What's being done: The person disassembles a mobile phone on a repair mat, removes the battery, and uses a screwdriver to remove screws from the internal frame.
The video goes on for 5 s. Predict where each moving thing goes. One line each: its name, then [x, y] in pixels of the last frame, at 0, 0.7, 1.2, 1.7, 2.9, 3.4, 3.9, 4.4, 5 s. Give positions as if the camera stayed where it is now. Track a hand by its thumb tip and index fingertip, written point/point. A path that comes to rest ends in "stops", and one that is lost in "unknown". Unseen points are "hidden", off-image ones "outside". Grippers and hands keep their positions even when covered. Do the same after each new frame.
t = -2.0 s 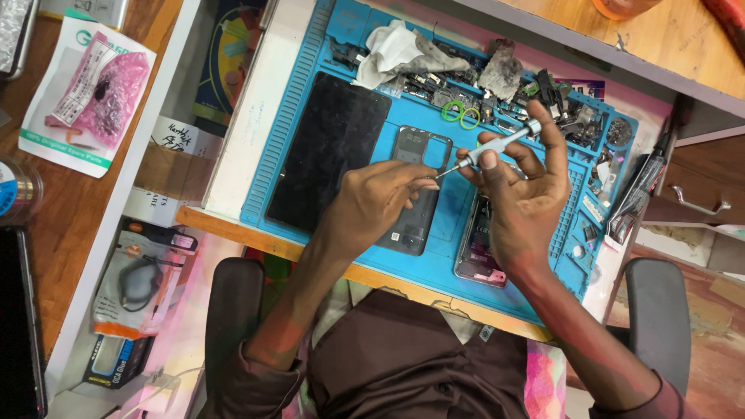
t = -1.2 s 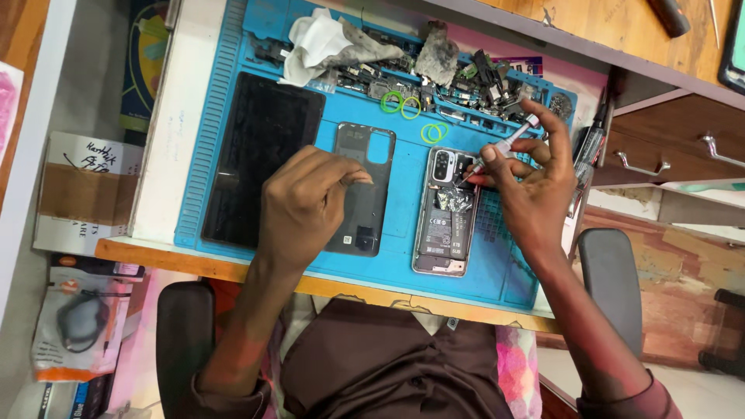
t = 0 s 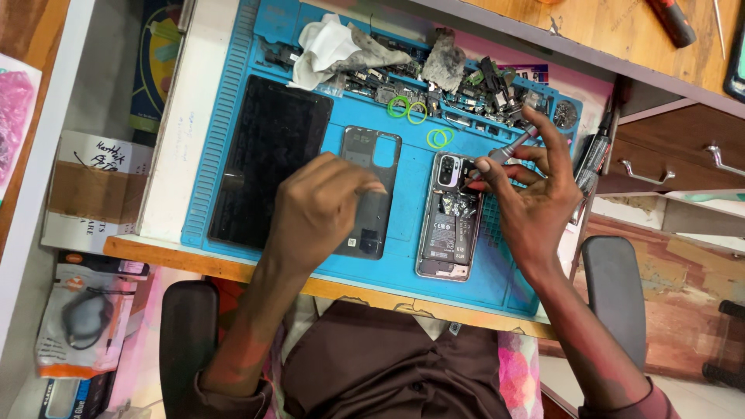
silver precision screwdriver: [503, 154] [510, 157] [507, 156] [485, 171] [478, 187] [496, 173] [487, 194] stops
left hand: [362, 183]/[371, 183] [438, 223]/[447, 214] [430, 216]/[441, 200] [427, 211]/[426, 204] [369, 167]/[376, 167] [414, 214]/[409, 208] [428, 231]/[423, 216] stops
right hand: [482, 164]/[529, 111] [490, 162]/[545, 110] [484, 166]/[536, 114] [476, 179]/[512, 138] [498, 188]/[499, 176] [484, 181]/[526, 142] [477, 207]/[533, 151] [482, 205]/[537, 150] [485, 206]/[540, 151]

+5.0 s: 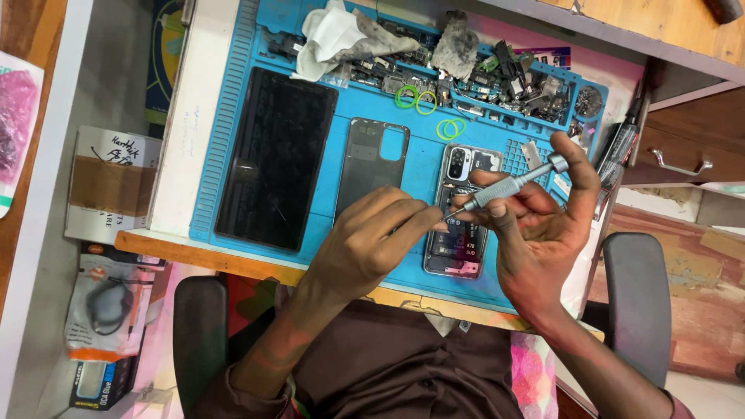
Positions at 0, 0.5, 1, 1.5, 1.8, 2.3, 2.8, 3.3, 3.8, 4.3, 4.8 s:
silver precision screwdriver: [505, 186] [543, 167] [506, 112] [500, 114] [459, 144] [458, 137] [453, 117] [507, 144] [486, 170] [555, 151] [547, 171]
left hand: [433, 230]/[435, 212] [416, 213]/[423, 205] [421, 200]/[411, 200] [422, 202]/[413, 200] [419, 201]/[411, 197] [422, 204]/[409, 200] [418, 201]/[407, 196] [422, 205]/[412, 192] [426, 211]/[414, 196] [384, 182]/[398, 179] [394, 182]/[396, 182]
right hand: [497, 201]/[560, 141] [536, 167]/[613, 118] [491, 118]/[549, 64] [483, 125]/[535, 76] [470, 150]/[463, 127] [473, 152]/[459, 119] [480, 146]/[461, 112] [506, 158]/[571, 99] [478, 181]/[547, 114] [552, 160]/[616, 112] [542, 174]/[589, 135]

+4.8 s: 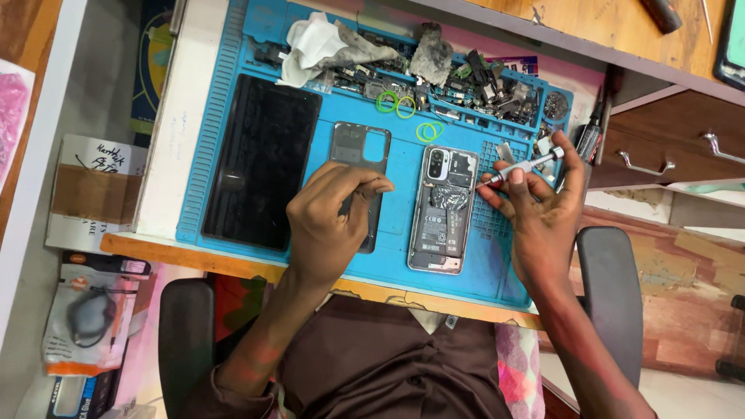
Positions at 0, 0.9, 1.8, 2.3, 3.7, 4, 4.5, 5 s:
silver precision screwdriver: [520, 169] [521, 167] [518, 200] [507, 186] [501, 238] [492, 232] [492, 236] [462, 258]
left hand: [378, 180]/[380, 179] [385, 183]/[384, 181] [391, 184]/[386, 183] stops
right hand: [516, 171]/[557, 135] [515, 171]/[563, 136] [515, 204]/[555, 166] [498, 195]/[549, 153] [491, 249]/[534, 198] [478, 244]/[523, 195] [477, 250]/[525, 201] [456, 262]/[483, 245]

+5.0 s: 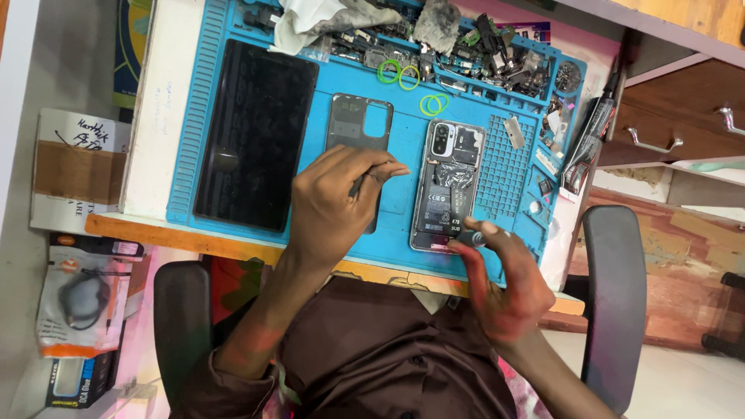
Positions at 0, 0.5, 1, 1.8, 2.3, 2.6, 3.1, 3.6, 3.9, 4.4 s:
silver precision screwdriver: [470, 239] [471, 245] [475, 237] [475, 239] [473, 232] [475, 232] [466, 238] [479, 233] [469, 237] [478, 165]
left hand: [397, 165]/[392, 161] [367, 143]/[364, 142] [364, 169]/[371, 172] [379, 186]/[388, 190] [336, 158]/[363, 159] [328, 155]/[360, 152] [333, 156]/[371, 169] [360, 163]/[389, 181] [362, 160]/[389, 184] [368, 147]/[402, 161]
right hand: [463, 242]/[493, 224] [468, 253]/[490, 238] [464, 249]/[496, 215] [491, 238]/[494, 221] [481, 239]/[492, 215] [483, 239]/[496, 211] [482, 243]/[480, 222] [475, 244]/[503, 206] [477, 242]/[483, 214] [469, 170]/[546, 127]

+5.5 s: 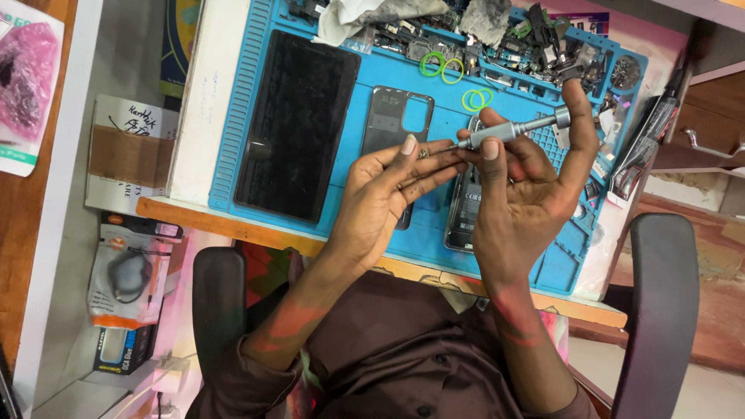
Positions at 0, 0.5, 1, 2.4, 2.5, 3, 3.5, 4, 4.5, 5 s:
silver precision screwdriver: [501, 133] [496, 136] [502, 139] [522, 225] [520, 227] [520, 207] [517, 205] [510, 217] [487, 246] [493, 246]
left hand: [408, 141]/[450, 147] [413, 141]/[452, 147] [419, 143]/[452, 151] [401, 135]/[422, 151] [401, 135]/[422, 151] [401, 135]/[422, 153] [403, 135]/[423, 153] [403, 137]/[423, 155] [405, 140]/[429, 148] [390, 136]/[428, 126]
right hand: [492, 139]/[573, 92] [486, 144]/[564, 102] [490, 144]/[572, 95] [505, 236]/[560, 197] [503, 237]/[556, 199] [502, 209]/[552, 166] [496, 210]/[548, 161] [489, 220]/[549, 178] [497, 260]/[507, 259] [493, 247]/[522, 236]

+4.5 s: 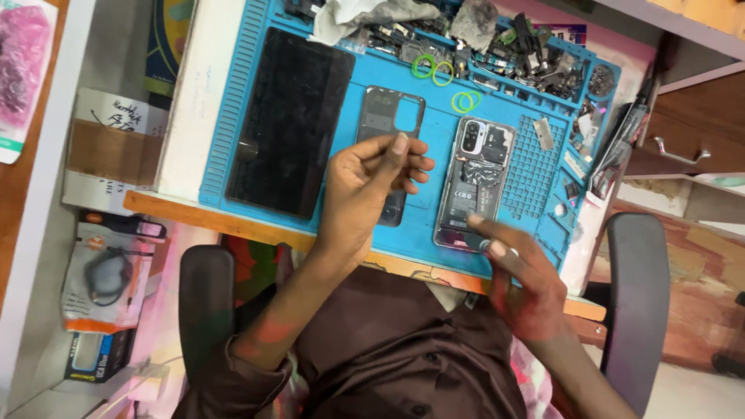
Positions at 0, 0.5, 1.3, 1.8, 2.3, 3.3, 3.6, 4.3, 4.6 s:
silver precision screwdriver: [480, 243] [485, 243] [488, 241] [486, 240] [488, 228] [465, 147] [465, 143] [600, 172] [636, 150]
left hand: [403, 139]/[424, 148] [388, 135]/[423, 127] [393, 136]/[431, 132] [395, 135]/[421, 124] [392, 149]/[400, 144] [388, 159]/[403, 148] [390, 163]/[412, 152] [576, 70]/[575, 75] [595, 60]/[599, 65]
right hand: [489, 257]/[500, 254] [484, 244]/[513, 233] [499, 243]/[516, 235] [483, 242]/[514, 231] [490, 236]/[528, 200] [449, 158]/[513, 109] [448, 153]/[510, 104] [576, 172]/[619, 130] [584, 143]/[622, 139]

